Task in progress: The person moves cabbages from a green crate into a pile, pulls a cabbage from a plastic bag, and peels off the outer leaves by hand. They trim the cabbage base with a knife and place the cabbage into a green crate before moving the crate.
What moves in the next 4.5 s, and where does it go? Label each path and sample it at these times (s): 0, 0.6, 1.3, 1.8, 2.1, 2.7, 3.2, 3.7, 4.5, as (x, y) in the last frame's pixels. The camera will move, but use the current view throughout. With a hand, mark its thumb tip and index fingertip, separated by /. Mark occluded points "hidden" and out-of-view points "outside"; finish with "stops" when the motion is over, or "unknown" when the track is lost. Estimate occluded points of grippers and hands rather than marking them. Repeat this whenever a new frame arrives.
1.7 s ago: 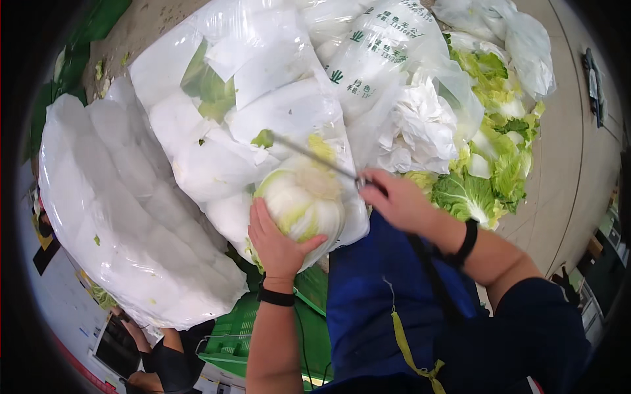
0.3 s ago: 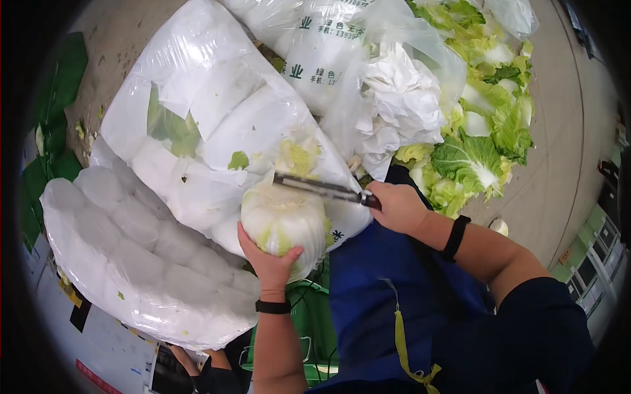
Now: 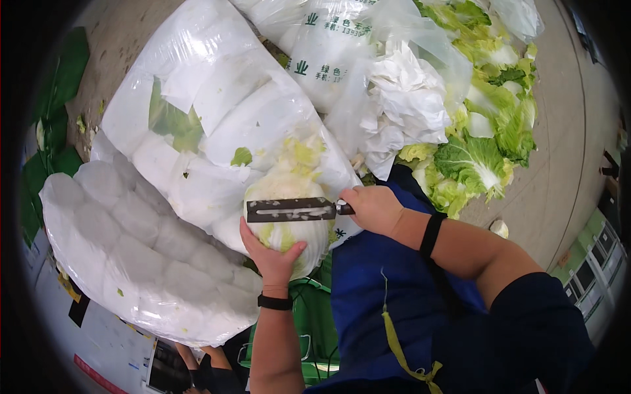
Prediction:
slotted trimming knife: (301, 209) (287, 177) (289, 188) (297, 185) (310, 187) (301, 189) (302, 184) (298, 191) (294, 203)
left hand: (305, 245)/(243, 220) (291, 242)/(237, 214) (293, 237)/(239, 213) (307, 245)/(245, 225) (317, 241)/(251, 224) (314, 232)/(246, 223) (307, 232)/(243, 217) (295, 237)/(239, 218) (335, 235)/(265, 237)
right hand: (353, 211)/(348, 200) (334, 216)/(334, 207) (338, 187)/(336, 179) (348, 206)/(344, 196) (356, 195)/(357, 187) (351, 199)/(351, 186) (344, 186)/(349, 177) (346, 192)/(343, 183) (345, 202)/(343, 192)

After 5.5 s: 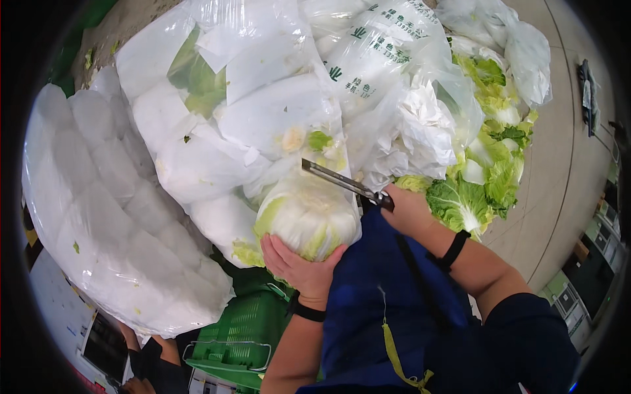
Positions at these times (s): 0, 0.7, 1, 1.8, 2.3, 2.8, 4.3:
napa cabbage with green leaves: (308, 219) (310, 262) (292, 371) outside outside outside (311, 378)
slotted trimming knife: (347, 183) (368, 189) (351, 270) outside outside outside (501, 206)
left hand: (343, 242)/(274, 234) (262, 222)/(288, 223) (200, 292)/(238, 289) outside outside/(406, 386) outside (264, 369)/(286, 357)
right hand: (382, 207)/(386, 197) (361, 235)/(345, 227) (352, 344)/(317, 320) (426, 378)/(425, 384) (469, 372)/(469, 372) (473, 373)/(474, 375) (492, 231)/(504, 210)

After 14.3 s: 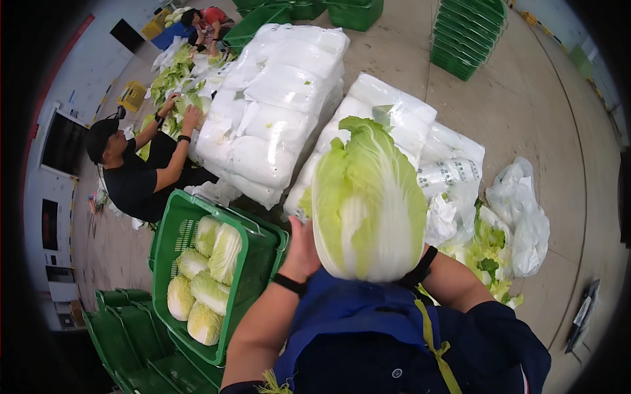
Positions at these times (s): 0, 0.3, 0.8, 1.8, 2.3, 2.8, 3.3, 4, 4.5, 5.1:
napa cabbage with green leaves: (369, 202) (303, 225) (246, 234) (226, 234) (213, 237) stops
pale green napa cabbage: (210, 293) (210, 293) (210, 293) (210, 293) (215, 292) (217, 293) (217, 293) (217, 293) (220, 291) (228, 292)
metal wire crate handle: hidden hidden hidden hidden hidden (209, 369) (240, 369) (197, 323) stops
metal wire crate handle: (227, 213) hidden hidden hidden hidden hidden (278, 188) (208, 213) stops
left hand: (301, 215)/(323, 210) (274, 231)/(305, 218) (202, 249)/(218, 233) (219, 247)/(233, 243) (221, 282)/(206, 279) (201, 328)/(196, 328) (241, 364)/(242, 360) (217, 318)/(198, 322) (241, 290)/(215, 288) (219, 306)/(235, 310)
right hand: (378, 208)/(355, 210) (363, 189)/(358, 170) (230, 220)/(238, 218) (203, 222)/(208, 209) (209, 258)/(197, 248) (241, 202)/(239, 190) (279, 197)/(284, 207) (246, 247)/(230, 233) (257, 257)/(242, 242) (221, 262)/(215, 254)

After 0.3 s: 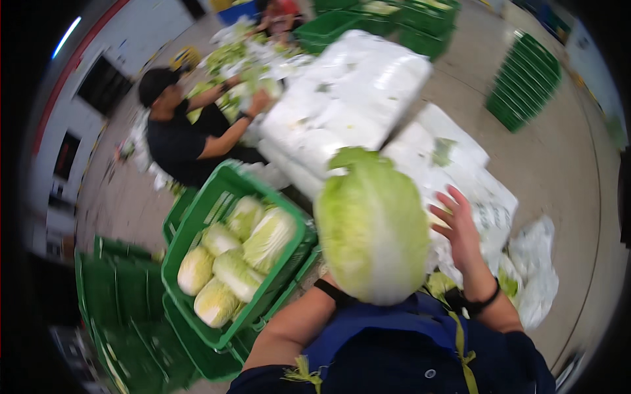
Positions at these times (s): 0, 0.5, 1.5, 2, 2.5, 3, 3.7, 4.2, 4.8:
napa cabbage with green leaves: (373, 227) (305, 220) (268, 215) (255, 213) stops
pale green napa cabbage: (238, 275) (238, 275) (238, 275) (241, 269) (242, 271) (242, 271) (242, 271) (245, 270) (252, 273)
metal wire crate handle: hidden hidden hidden hidden (206, 346) (233, 352) (204, 294) stops
metal wire crate handle: hidden hidden hidden hidden hidden (338, 185) (259, 188) stops
left hand: (350, 224)/(381, 221) (252, 222)/(276, 211) (259, 225)/(273, 225) (251, 261)/(235, 253) (213, 301)/(206, 300) (236, 348)/(238, 343) (236, 296)/(211, 295) (269, 275)/(240, 265) (239, 284)/(252, 292)
right hand: (458, 208)/(448, 190) (298, 201)/(301, 202) (248, 196)/(256, 184) (244, 233)/(233, 220) (305, 188)/(306, 175) (340, 195)/(340, 205) (299, 233)/(286, 214) (303, 246)/(290, 228) (263, 241)/(259, 231)

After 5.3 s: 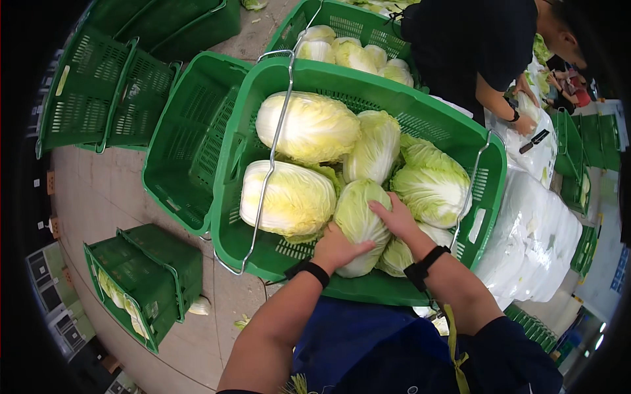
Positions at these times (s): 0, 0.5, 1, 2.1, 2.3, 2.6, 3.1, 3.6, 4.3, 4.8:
yellow-green napa cabbage: (373, 146) (373, 146) (373, 146) (370, 148) (371, 150) (371, 148) (379, 147) (399, 129) (474, 238) (463, 230)
left hand: (371, 243)/(331, 222) (364, 239)/(331, 220) (356, 235)/(337, 224) (374, 151)/(361, 156) (369, 152)/(364, 157) (368, 152)/(361, 157) (369, 156)/(364, 158) (388, 158)/(380, 138) (439, 259)/(436, 237) (339, 228)/(327, 208)
right hand: (369, 205)/(382, 194) (362, 196)/(379, 186) (370, 201)/(387, 182) (381, 123)/(394, 142) (388, 123)/(394, 143) (382, 122)/(392, 137) (404, 136)/(407, 137) (410, 166)/(459, 125) (496, 237)/(522, 226) (436, 258)/(436, 243)

